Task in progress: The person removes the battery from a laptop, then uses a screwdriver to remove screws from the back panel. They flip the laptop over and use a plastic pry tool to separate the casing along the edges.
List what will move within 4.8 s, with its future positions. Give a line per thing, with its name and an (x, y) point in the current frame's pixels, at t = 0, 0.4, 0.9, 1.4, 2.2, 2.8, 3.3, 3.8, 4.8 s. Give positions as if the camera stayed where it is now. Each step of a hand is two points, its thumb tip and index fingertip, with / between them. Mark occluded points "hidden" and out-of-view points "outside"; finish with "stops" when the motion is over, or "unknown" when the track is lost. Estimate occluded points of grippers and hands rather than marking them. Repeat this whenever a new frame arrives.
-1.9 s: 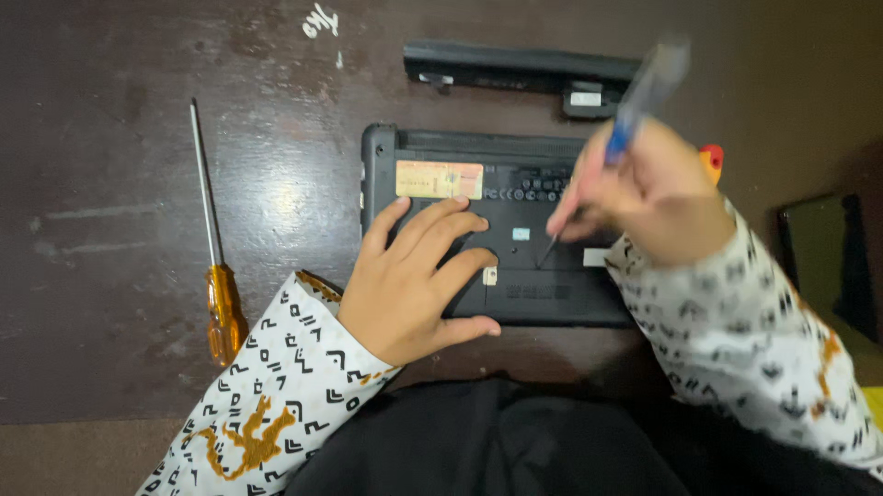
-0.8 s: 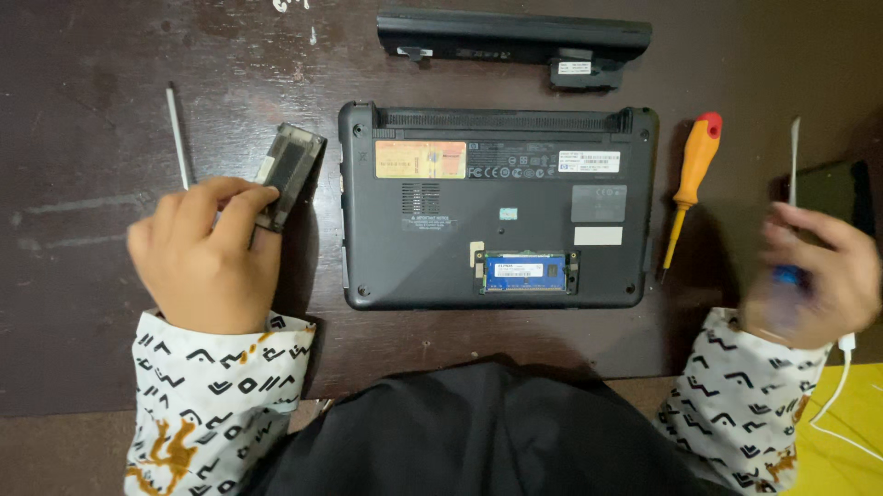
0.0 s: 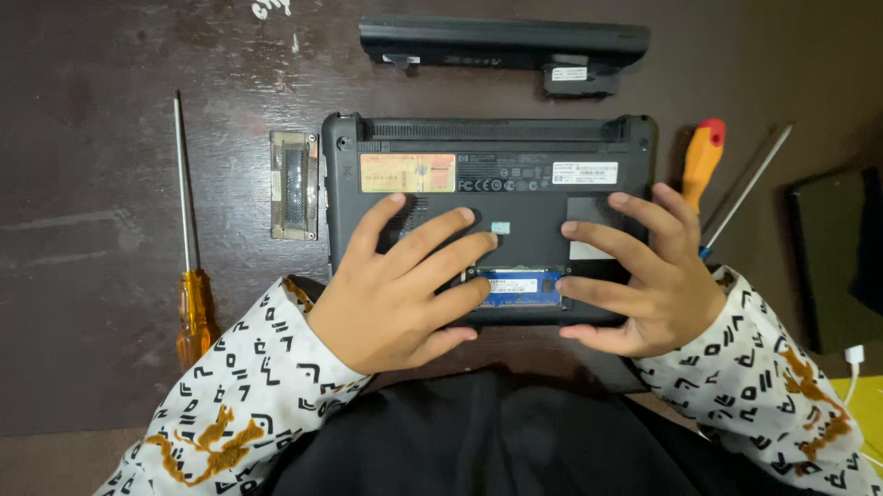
black HP laptop: (490, 220) (490, 220) (490, 220) (490, 220) (490, 220) (488, 234) (493, 223) (482, 250) (476, 259)
rectangular memory bay cover: (294, 185) (294, 185) (294, 185) (294, 185) (294, 185) (257, 154) (242, 159) stops
blue RAM module: (520, 288) (514, 283) (522, 290) (522, 290) (735, 213) stops
left hand: (469, 330)/(479, 287) (470, 326)/(475, 286) (482, 324)/(486, 270) (498, 285)/(486, 281) (398, 327)/(353, 265) (361, 324)/(305, 194) (407, 322)/(336, 218) (423, 371)/(334, 271) (531, 372)/(626, 339)
right hand: (555, 333)/(562, 286) (545, 331)/(561, 288) (534, 335)/(566, 272) (551, 281)/(562, 281) (741, 258)/(726, 254) (449, 341)/(429, 256) (422, 341)/(371, 182) (341, 297)/(382, 180) (627, 238)/(636, 171)

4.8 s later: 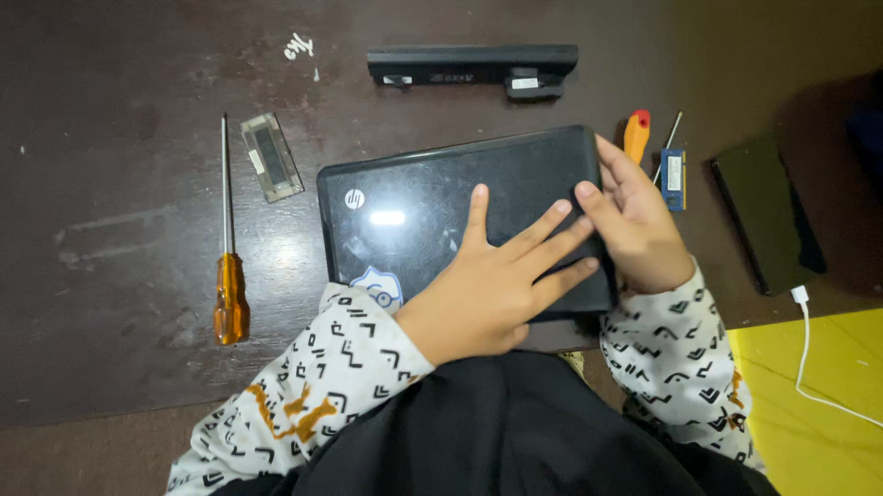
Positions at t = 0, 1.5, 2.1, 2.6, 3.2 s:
black HP laptop: (466, 227) (462, 223) (448, 222) (456, 194) (461, 210)
left hand: (521, 317)/(592, 265) (379, 321)/(326, 245) (376, 322)/(346, 278) (379, 320)/(343, 258) (351, 231)/(323, 194)
right hand: (581, 189)/(583, 142) (468, 314)/(494, 290) (490, 136)/(476, 102) unknown

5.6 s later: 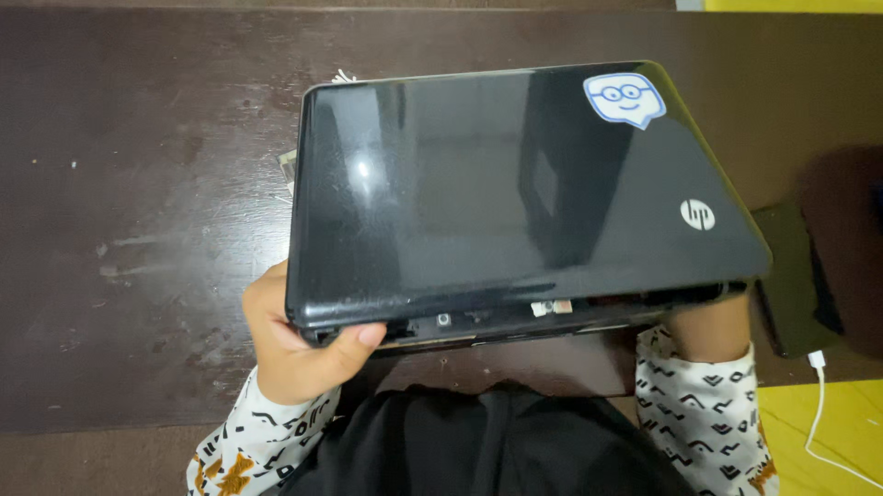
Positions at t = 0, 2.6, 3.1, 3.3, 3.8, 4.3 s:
black HP laptop: (517, 207) (554, 314) (565, 303) (553, 287) (536, 282) (531, 283)
orange screwdriver with red cap: hidden (683, 185) (687, 205) (690, 217) (697, 257) (678, 232)
left hand: (381, 318)/(338, 341) (440, 415)/(408, 394) (445, 386)/(426, 347) (436, 356)/(420, 319) (450, 364)/(415, 313) (450, 366)/(414, 313)
right hand: outside (668, 207)/(673, 158) unknown

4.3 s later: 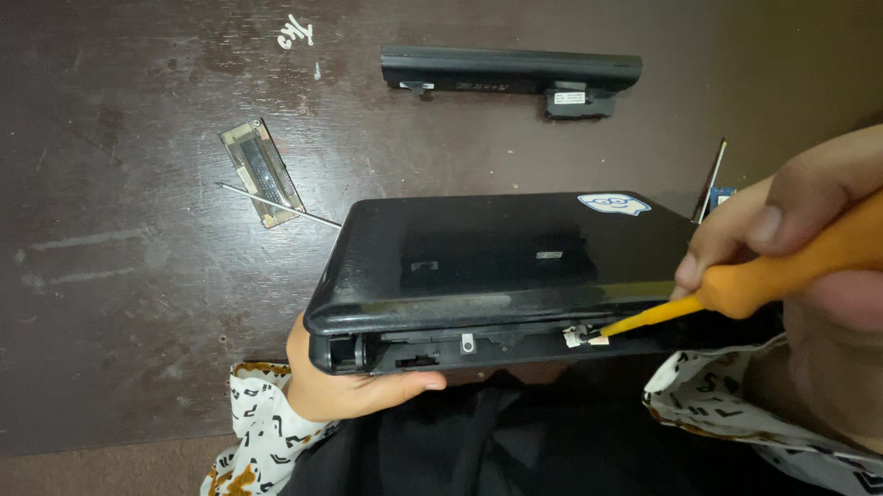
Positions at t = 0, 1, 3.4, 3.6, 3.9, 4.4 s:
orange screwdriver with red cap: (745, 287) (765, 286) (740, 326) (738, 335) (744, 320) (742, 317)
right hand: (825, 253)/(783, 224) (689, 384)/outside outside/(778, 246) (796, 263)/(739, 293) outside/(818, 229) outside/(829, 214)

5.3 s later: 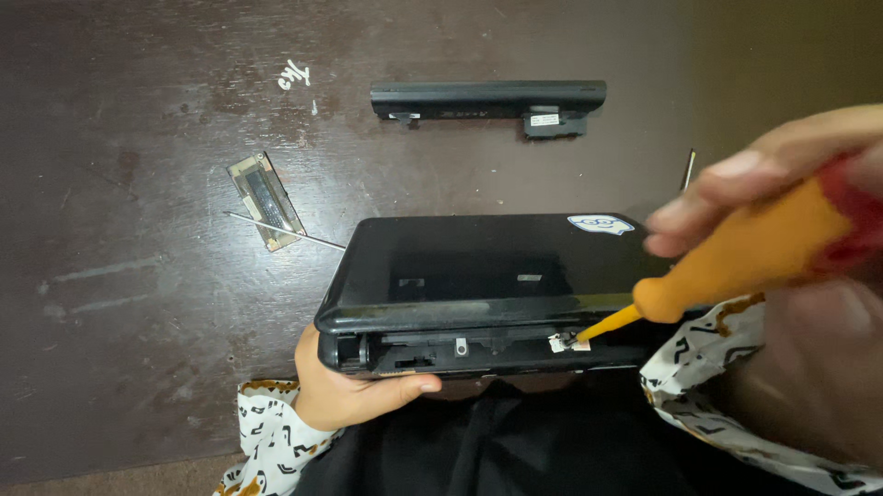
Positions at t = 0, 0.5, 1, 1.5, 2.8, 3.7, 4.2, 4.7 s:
orange screwdriver with red cap: (704, 276) (711, 275) (703, 278) (721, 284) (706, 264) (727, 286) (720, 269) (741, 266)
left hand: (433, 382)/(400, 341) (430, 380)/(400, 343) (433, 380)/(409, 347) (429, 381)/(397, 332) (428, 374)/(424, 350) (426, 369)/(411, 335) (427, 370)/(399, 323) (429, 372)/(400, 322)
right hand: (798, 272)/(793, 171) (771, 274)/(762, 199) (744, 296)/(820, 193) (761, 301)/(814, 161) (746, 285)/(841, 161) (746, 258)/outside (806, 263)/outside (836, 260)/outside

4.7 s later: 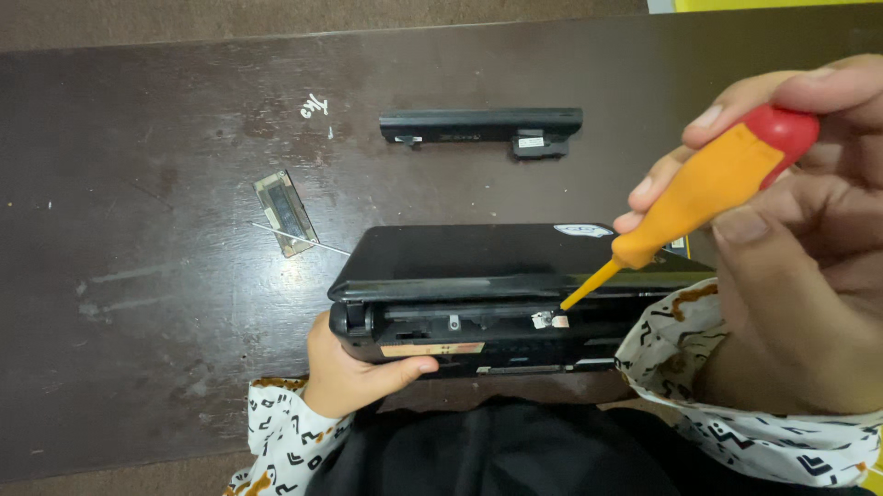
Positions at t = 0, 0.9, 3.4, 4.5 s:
orange screwdriver with red cap: (668, 218) (649, 216) hidden (641, 242)
right hand: (732, 205)/(780, 97) (710, 203)/(740, 107) unknown

